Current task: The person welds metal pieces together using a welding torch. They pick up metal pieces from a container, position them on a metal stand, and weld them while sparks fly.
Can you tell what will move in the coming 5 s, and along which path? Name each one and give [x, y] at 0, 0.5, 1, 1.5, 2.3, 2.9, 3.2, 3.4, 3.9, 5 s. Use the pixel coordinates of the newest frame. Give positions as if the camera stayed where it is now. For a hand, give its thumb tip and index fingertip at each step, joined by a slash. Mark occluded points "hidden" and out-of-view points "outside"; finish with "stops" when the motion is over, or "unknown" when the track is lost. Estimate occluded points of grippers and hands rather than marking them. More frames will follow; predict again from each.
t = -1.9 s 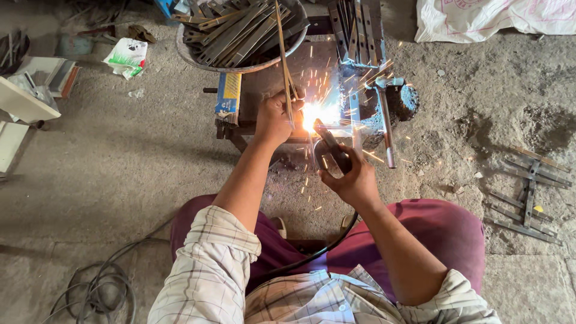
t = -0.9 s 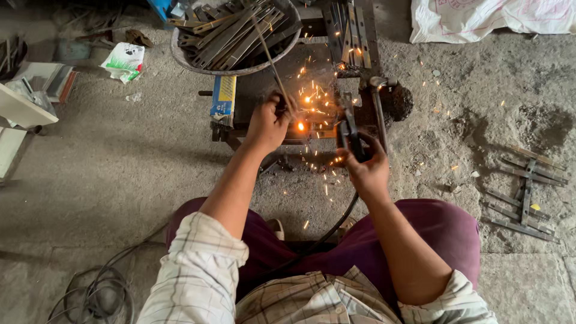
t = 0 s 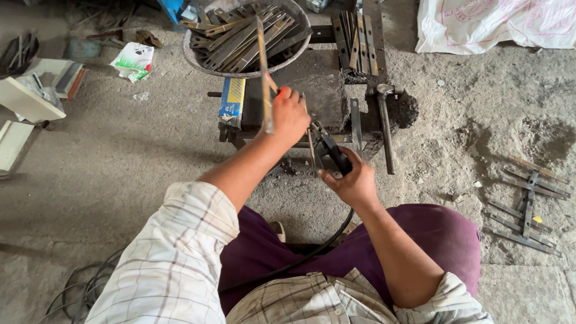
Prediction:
black welding electrode holder: [333, 150] [332, 153] [332, 153] [332, 153] [394, 146] [500, 277] [507, 282] [537, 305] hidden hidden
H-shaped welded metal frame: [281, 97] [283, 97] [287, 96] [300, 104] [269, 100] [369, 149] outside [516, 182] stops
left hand: [296, 118]/[292, 117] [302, 118]/[298, 118] [309, 116]/[305, 116] [315, 118]/[313, 116] [289, 123]/[287, 118] [388, 162]/[399, 165] [553, 160]/[575, 145] [449, 187]/[452, 175] [357, 201]/[356, 194] [355, 193]/[365, 174]
right hand: [320, 172]/[339, 149] [316, 173]/[336, 150] [318, 172]/[335, 150] [321, 174]/[340, 152] [411, 139]/[388, 145] [518, 269]/[489, 260] [524, 275]/[505, 285] [564, 290]/[558, 305] [478, 147]/[474, 153] [239, 71]/[210, 60]

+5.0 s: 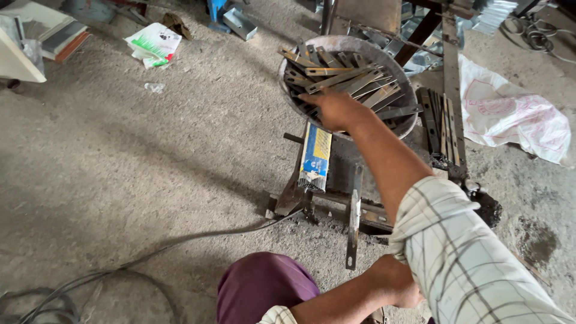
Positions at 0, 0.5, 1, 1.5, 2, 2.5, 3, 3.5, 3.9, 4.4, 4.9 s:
flat grey steel strip with end holes: hidden hidden [441, 232] [371, 211] [342, 204] [327, 187] [328, 187] [330, 189] stops
flat grey steel strip with end holes: hidden hidden [450, 238] [381, 218] [400, 229] [506, 247] [465, 237] [456, 232] [446, 227] stops
left hand: [425, 291]/[435, 271] [429, 286]/[428, 276] [426, 261]/[422, 259] [371, 243]/[367, 244] [361, 241]/[348, 219] [333, 214]/[325, 196] [336, 209]/[330, 193] stops
right hand: [329, 119]/[299, 94] [385, 96]/[379, 93] [477, 216]/[477, 206] [378, 256]/[366, 247] [402, 249]/[392, 245] [479, 268]/[477, 264] [449, 258]/[449, 253] [441, 257]/[440, 250] [436, 254]/[440, 244] stops

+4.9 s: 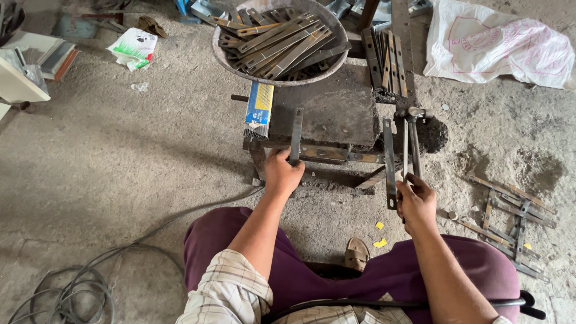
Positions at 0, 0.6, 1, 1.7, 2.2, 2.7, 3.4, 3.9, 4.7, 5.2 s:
flat grey steel strip with end holes: [405, 159] [396, 154] [387, 159] [387, 158] [392, 162] [392, 163] [398, 167] [398, 169] [390, 159] [390, 159]
rusty steel strip with holes: hidden hidden hidden hidden hidden hidden [390, 79] [389, 85] [405, 184] [347, 152]
left hand: [299, 161]/[292, 148] [294, 153]/[279, 141] [284, 152]/[273, 144] [280, 152]/[270, 145] [275, 152]/[266, 146] [286, 144]/[276, 138] [390, 98]/[378, 94] [381, 101]/[375, 107] [386, 200]/[385, 197] [334, 158]/[345, 146]
right hand: [399, 184]/[406, 175] [389, 175]/[398, 168] [380, 175]/[391, 163] [379, 175]/[392, 166] [381, 193]/[398, 207] [381, 194]/[398, 201] [397, 186]/[406, 191] [403, 182]/[405, 182] [444, 166]/[427, 173] [436, 166]/[432, 167]

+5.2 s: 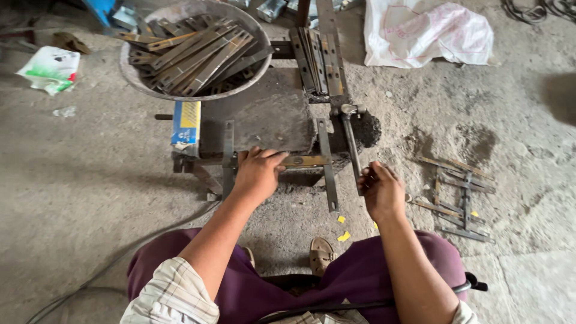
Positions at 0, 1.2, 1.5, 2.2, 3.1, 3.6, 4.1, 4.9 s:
black welding electrode holder: [478, 285] hidden hidden hidden [480, 233] [423, 169] [403, 178] [358, 215]
rusty steel strip with holes: [288, 161] [279, 164] [283, 159] [285, 161] [282, 156] [281, 157] [280, 154] [275, 160]
left hand: [276, 169]/[285, 155] [246, 170]/[255, 137] [246, 169]/[252, 134] [260, 172]/[266, 140] [279, 181]/[276, 155] [280, 180]/[278, 157] [275, 181]/[272, 168] [175, 144]/[174, 149]
right hand: [377, 163]/[374, 165] [362, 158]/[361, 151] [320, 169]/[312, 138] [353, 173]/[365, 141] [481, 235]/[473, 227] [441, 175]/[415, 166] [411, 186]/[397, 171] [346, 225]/[364, 199]

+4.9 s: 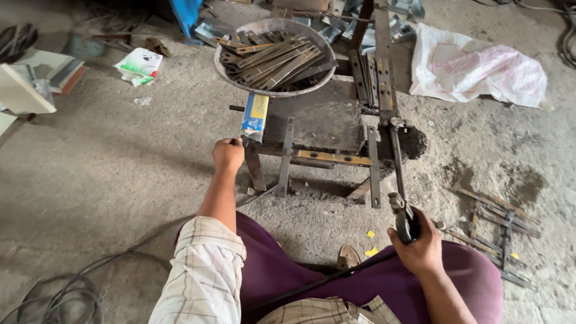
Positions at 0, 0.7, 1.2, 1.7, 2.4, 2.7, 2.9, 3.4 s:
black welding electrode holder: [405, 219] [416, 212] [412, 212] [393, 225] [392, 223] [415, 218] [411, 225] [438, 234]
thin welding electrode rod: [242, 140] [230, 180] [201, 177] [301, 228] [303, 237] [351, 196] [352, 176] [395, 168]
left hand: [239, 139]/[237, 144] [223, 218]/[211, 219] [214, 168]/[213, 167] [350, 216]/[356, 209] [356, 227]/[366, 217] [331, 200]/[341, 197] [321, 173]/[319, 173] [356, 156]/[354, 144]
right hand: [390, 229]/[410, 208] [398, 224]/[414, 211] [397, 223]/[402, 208] [380, 233]/[393, 220] [380, 235]/[390, 221] [412, 224]/[409, 212] [415, 232]/[403, 221] [447, 238]/[429, 223]

